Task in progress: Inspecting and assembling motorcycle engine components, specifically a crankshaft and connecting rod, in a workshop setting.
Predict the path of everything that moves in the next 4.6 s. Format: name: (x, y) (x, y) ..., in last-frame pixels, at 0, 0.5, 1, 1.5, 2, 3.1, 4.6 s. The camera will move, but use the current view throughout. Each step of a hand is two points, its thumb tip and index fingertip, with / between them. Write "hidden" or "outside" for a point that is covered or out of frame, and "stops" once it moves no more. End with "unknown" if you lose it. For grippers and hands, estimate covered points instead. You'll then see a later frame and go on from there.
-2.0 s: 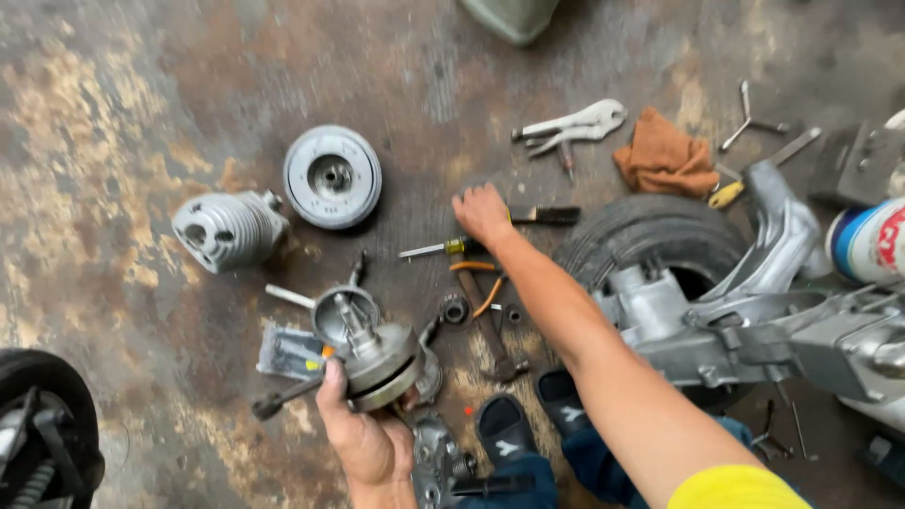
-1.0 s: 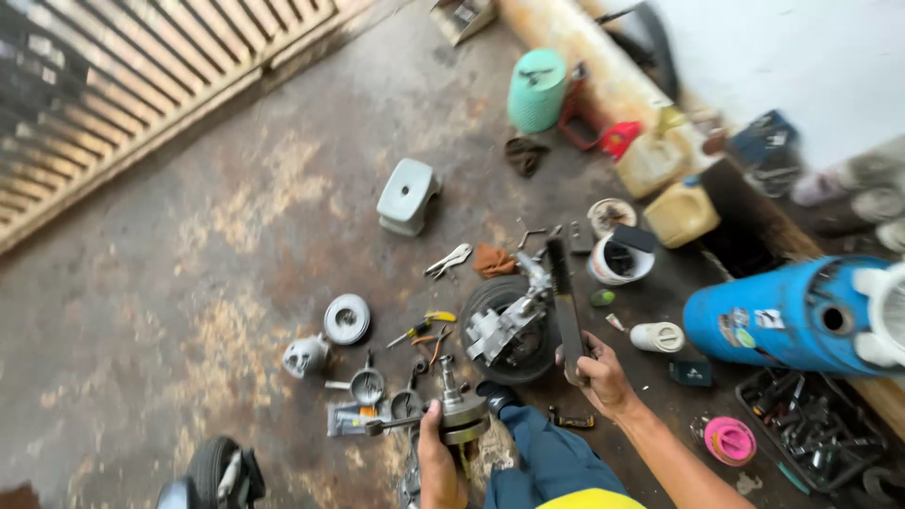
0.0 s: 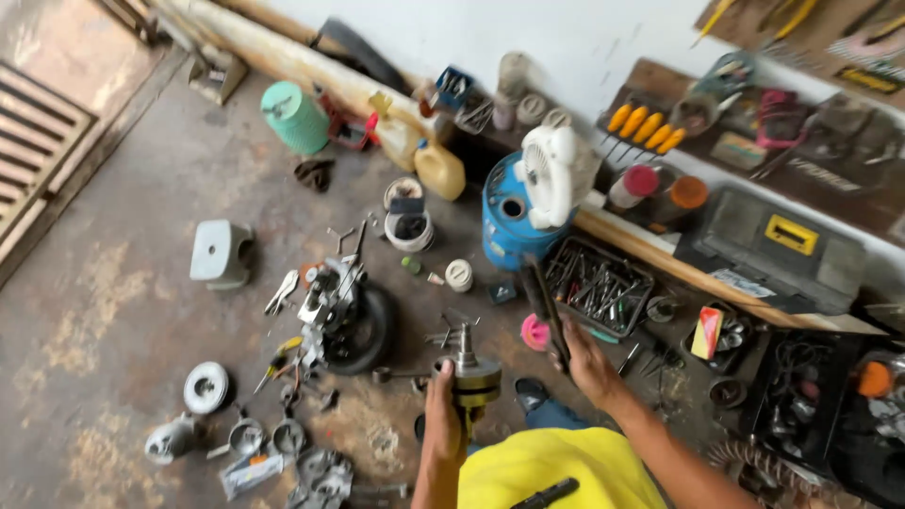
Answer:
crankshaft with connecting rod: (474, 382) (538, 387) (545, 425) (543, 429) (529, 413) (519, 423) (470, 440)
flat dark steel bar: (544, 307) (589, 322) (589, 364) (575, 350) (564, 341) (553, 351) (501, 323)
left hand: (444, 365)/(463, 371) (514, 368)/(524, 371) (515, 398)/(544, 412) (505, 404)/(548, 424) (537, 420)/(518, 406) (484, 419)/(525, 416) (436, 450)/(471, 426)
right hand: (569, 322)/(541, 329) (618, 328)/(604, 338) (617, 367)/(610, 362) (608, 361)/(607, 362) (588, 347)/(579, 352) (568, 350)/(562, 351) (516, 324)/(515, 330)

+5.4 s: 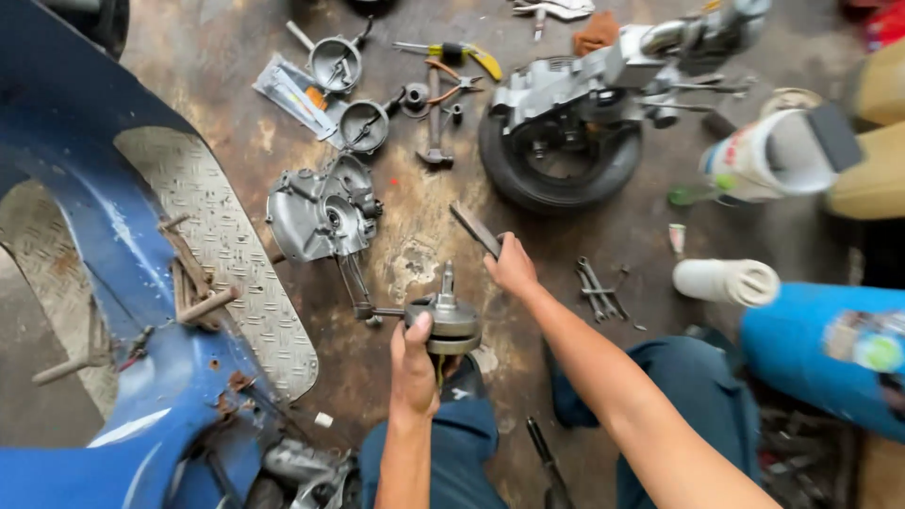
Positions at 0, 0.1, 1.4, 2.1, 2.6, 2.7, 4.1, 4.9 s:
crankshaft with connecting rod: (445, 325) (440, 305) (472, 234) (457, 241) (489, 227) (492, 234) (485, 263) (482, 259)
flat dark steel bar: (481, 233) (471, 232) hidden (479, 256) hidden hidden hidden hidden
left hand: (421, 315)/(448, 310) (417, 297)/(443, 296) (453, 224)/(447, 210) (471, 236)/(468, 231) (499, 256)/(476, 216) (464, 240)/(447, 171) (584, 238)/(560, 144) (555, 237)/(531, 160)
right hand: (484, 255)/(501, 238) (479, 252)/(492, 234) (486, 216)/(464, 196) (491, 222)/(497, 169) (479, 235)/(461, 219) (471, 229)/(485, 226) (467, 221)/(457, 205) (464, 231)/(458, 227)

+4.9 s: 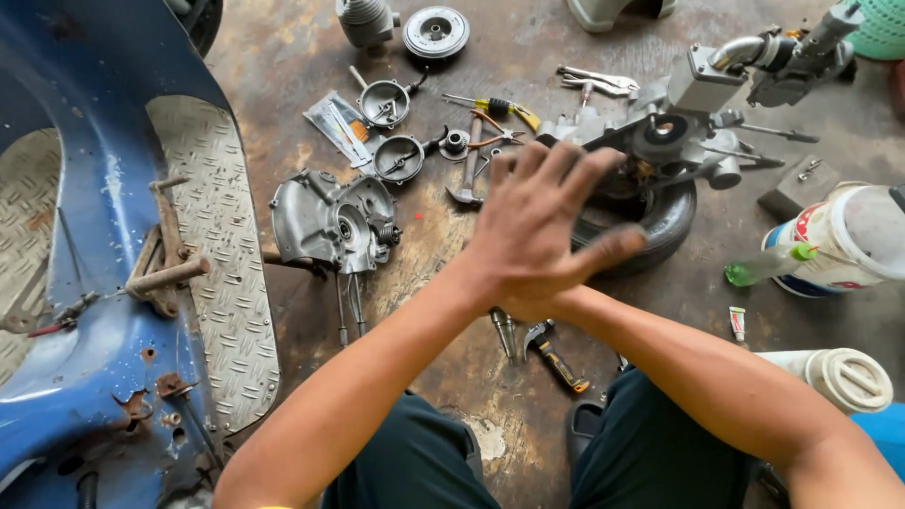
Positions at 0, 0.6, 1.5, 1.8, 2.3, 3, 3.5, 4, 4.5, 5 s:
crankshaft with connecting rod: (499, 317) (518, 303) (510, 305) (517, 329) (512, 326) (509, 314) (510, 321) (507, 323) (512, 319) (511, 310)
left hand: (636, 246)/(610, 158) (541, 268)/(541, 247) (663, 132)/(599, 123) (712, 255)/(681, 150) (695, 265)/(679, 154) (721, 261)/(712, 127) (712, 238)/(687, 100) (709, 236)/(696, 112) (703, 254)/(706, 123) (579, 166)/(577, 100)
right hand: (485, 278)/(478, 274) (508, 289)/(499, 278) (486, 291)/(486, 287) (491, 292)/(483, 273) (491, 284)/(479, 268) (496, 302)/(480, 278) (480, 293)/(468, 271) (483, 305)/(476, 289) (485, 297)/(475, 272) (494, 298)/(503, 303)

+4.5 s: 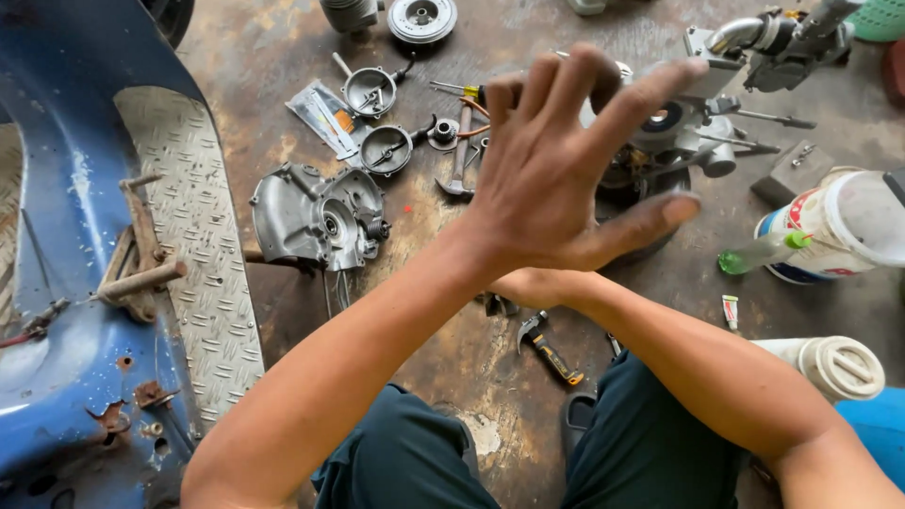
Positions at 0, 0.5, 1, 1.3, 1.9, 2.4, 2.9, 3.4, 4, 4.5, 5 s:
crankshaft with connecting rod: (498, 301) (496, 292) (516, 291) (515, 280) (489, 305) (486, 311) (495, 277) (488, 234) (264, 250) (235, 275) (254, 242)
silver crankcase half with kick-start lever: (318, 216) (318, 216) (318, 216) (318, 216) (318, 216) (318, 216) (318, 216) (318, 216) (318, 216) (333, 230) (382, 196)
left hand: (686, 226)/(687, 87) (558, 138)/(556, 70) (508, 279)/(530, 252) (513, 263)/(519, 239) (501, 249)/(541, 291) (518, 275)/(549, 313) (472, 238)/(489, 261) (501, 237)/(478, 205) (239, 273)/(235, 230) (195, 308)/(181, 274) (224, 270)/(211, 238)
right hand: (470, 280)/(459, 255) (478, 280)/(487, 286) (557, 183)/(570, 225) (574, 158)/(523, 182) (539, 148)/(529, 206) (495, 183)/(476, 224) (512, 172)/(483, 202) (504, 120)/(482, 153) (372, 209)/(353, 221) (339, 301)/(363, 289) (426, 265)/(426, 274)

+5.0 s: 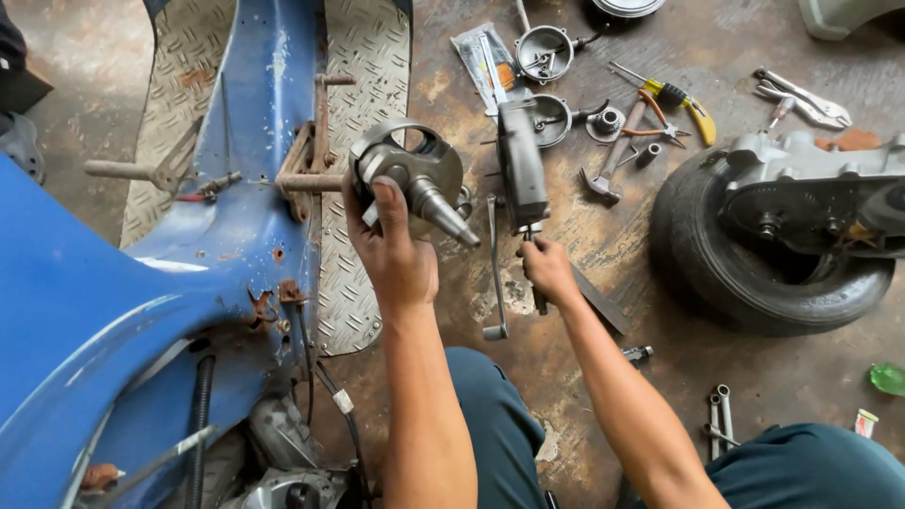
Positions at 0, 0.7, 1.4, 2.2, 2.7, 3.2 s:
silver crankcase half with kick-start lever: (520, 163) (526, 182) (538, 183) (557, 181) (549, 182) (557, 183)
right hand: (523, 245)/(518, 254) (544, 259)/(538, 249) (543, 267)/(542, 259) (549, 267)/(547, 255) (541, 267)/(543, 249) (543, 261)/(544, 254)

